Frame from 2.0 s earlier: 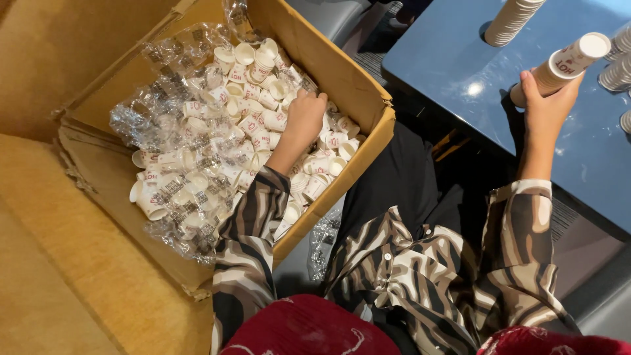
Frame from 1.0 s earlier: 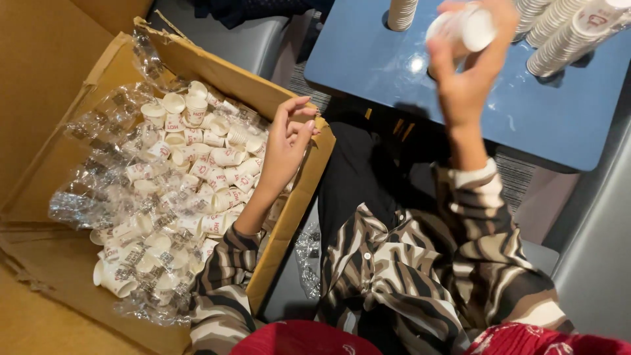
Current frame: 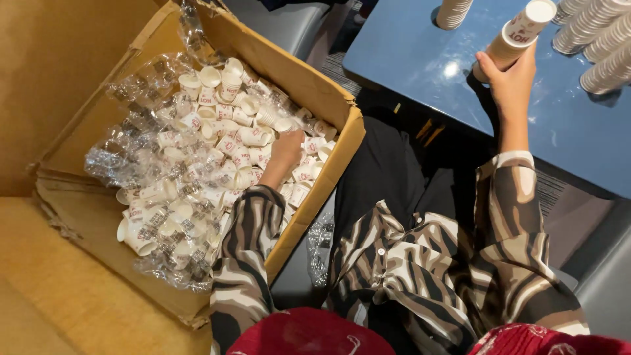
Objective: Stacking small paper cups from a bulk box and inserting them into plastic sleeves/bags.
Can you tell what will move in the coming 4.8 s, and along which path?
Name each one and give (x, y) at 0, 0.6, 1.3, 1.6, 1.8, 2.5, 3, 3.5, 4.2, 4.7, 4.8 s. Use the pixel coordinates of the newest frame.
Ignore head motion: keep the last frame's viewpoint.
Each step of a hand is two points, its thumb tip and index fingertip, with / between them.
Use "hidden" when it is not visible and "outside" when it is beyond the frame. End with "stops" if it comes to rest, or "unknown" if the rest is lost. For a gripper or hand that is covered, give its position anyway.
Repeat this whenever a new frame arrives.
stack of white paper cups: (509, 44) (517, 46) (517, 46) (517, 46) (511, 53) (487, 9) (501, 52) (507, 62) (525, 64) stops
small white paper cup: (530, 20) (540, 22) (540, 22) (540, 22) (534, 22) (527, 24) (522, 25) (530, 38) (568, 24) stops
small white paper cup: hidden (324, 85) (313, 93) (286, 105) (282, 118) (290, 122) (273, 125) hidden hidden hidden hidden
clear plastic sleeve: (278, 99) (278, 99) (278, 99) (278, 99) (278, 99) (278, 99) (278, 99) (275, 101) (345, 70) (449, 46) (460, 43)
left hand: (300, 152)/(300, 141) (302, 79)/(304, 70) (299, 91)/(300, 76) (278, 99)/(276, 87) (281, 111)/(279, 103) (285, 117)/(282, 112) (257, 138)/(265, 128) (272, 119)/(284, 102) (302, 84)/(307, 80) (407, 9)/(439, 13) outside
right hand: (478, 57)/(510, 35) (472, 93)/(501, 71) unknown

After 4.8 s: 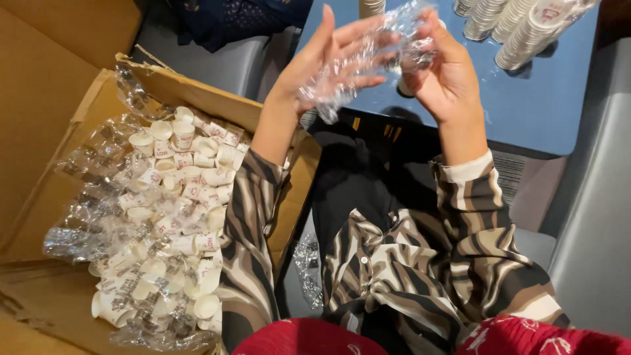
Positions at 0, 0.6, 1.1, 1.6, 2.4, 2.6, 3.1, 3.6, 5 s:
stack of white paper cups: (412, 77) (412, 77) (412, 77) (412, 77) (414, 56) (418, 50) (378, 97) (405, 121) (401, 128)
small white paper cup: (436, 27) (436, 27) (436, 27) (436, 27) (417, 30) (415, 34) hidden hidden hidden
clear plastic sleeve: (365, 57) (362, 50) (437, 15) (422, 24) (407, 42) (411, 41) (365, 108) (403, 128) (398, 126)
left hand: (322, 13)/(376, 15) (386, 58)/(409, 30) (419, 16)/(425, 14) (401, 32)/(405, 36) (392, 75)/(385, 75) (396, 68)/(392, 69) (358, 73)/(359, 76) (374, 76)/(372, 80) (384, 74)/(390, 73)
right hand: (439, 21)/(430, 16) (432, 26)/(427, 32) outside/(460, 9) (440, 25)/(439, 45) (428, 64)/(428, 73) (433, 56)/(432, 61) (403, 63)/(407, 66) (408, 92)/(408, 94) (413, 107)/(416, 106)

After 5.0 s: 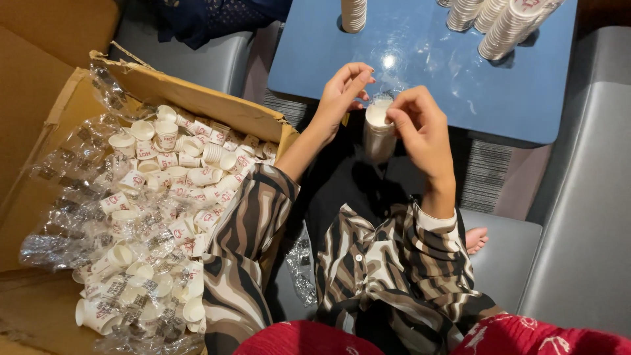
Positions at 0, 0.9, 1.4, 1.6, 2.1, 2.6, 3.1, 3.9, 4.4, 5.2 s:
stack of white paper cups: (380, 132) (376, 130) (375, 118) (381, 134) (388, 133) (379, 130) (376, 127) (377, 127) (381, 124) (381, 121)
clear plastic sleeve: (380, 126) (377, 123) (378, 108) (383, 126) (388, 126) (381, 121) (377, 115) (379, 119) (381, 116) (383, 112)
left hand: (366, 73)/(372, 73) (387, 110)/(393, 103) (378, 98)/(372, 97) (377, 97)/(377, 93) (393, 118)/(394, 99) (376, 92)/(378, 93) (372, 90)/(370, 93) (377, 98)/(379, 97) (376, 96)/(380, 88) (374, 93)/(376, 87)
right hand: (395, 107)/(398, 106) (396, 104)/(400, 99) (371, 121)/(384, 90) (380, 108)/(384, 98) (392, 100)/(400, 98) (401, 98)/(402, 90) (380, 114)/(387, 97) (389, 105)/(394, 105) (392, 103)/(397, 103) (395, 99)/(402, 95)

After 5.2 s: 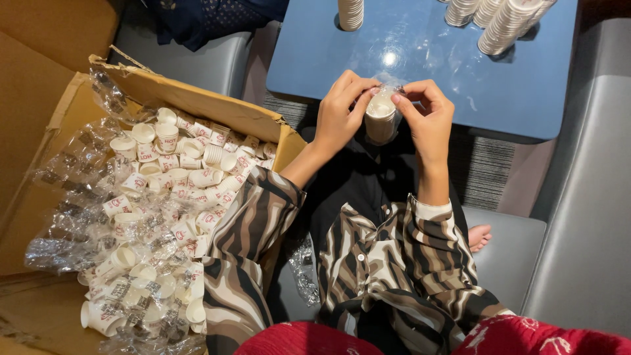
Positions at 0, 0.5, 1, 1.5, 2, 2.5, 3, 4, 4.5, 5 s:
left hand: (373, 90)/(375, 84) (373, 90)/(375, 84) (372, 91)/(374, 84) (362, 81)/(364, 76) (354, 76)/(356, 75) (374, 92)/(364, 88) (359, 83)/(364, 63) (359, 80)/(357, 68) (370, 87)/(363, 68) (367, 86)/(363, 69)
right hand: (395, 95)/(401, 92) (395, 95)/(402, 91) (394, 95)/(401, 91) (366, 127)/(377, 86) (369, 123)/(383, 88) (368, 127)/(381, 92) (370, 129)/(382, 96) (372, 134)/(381, 101) stops

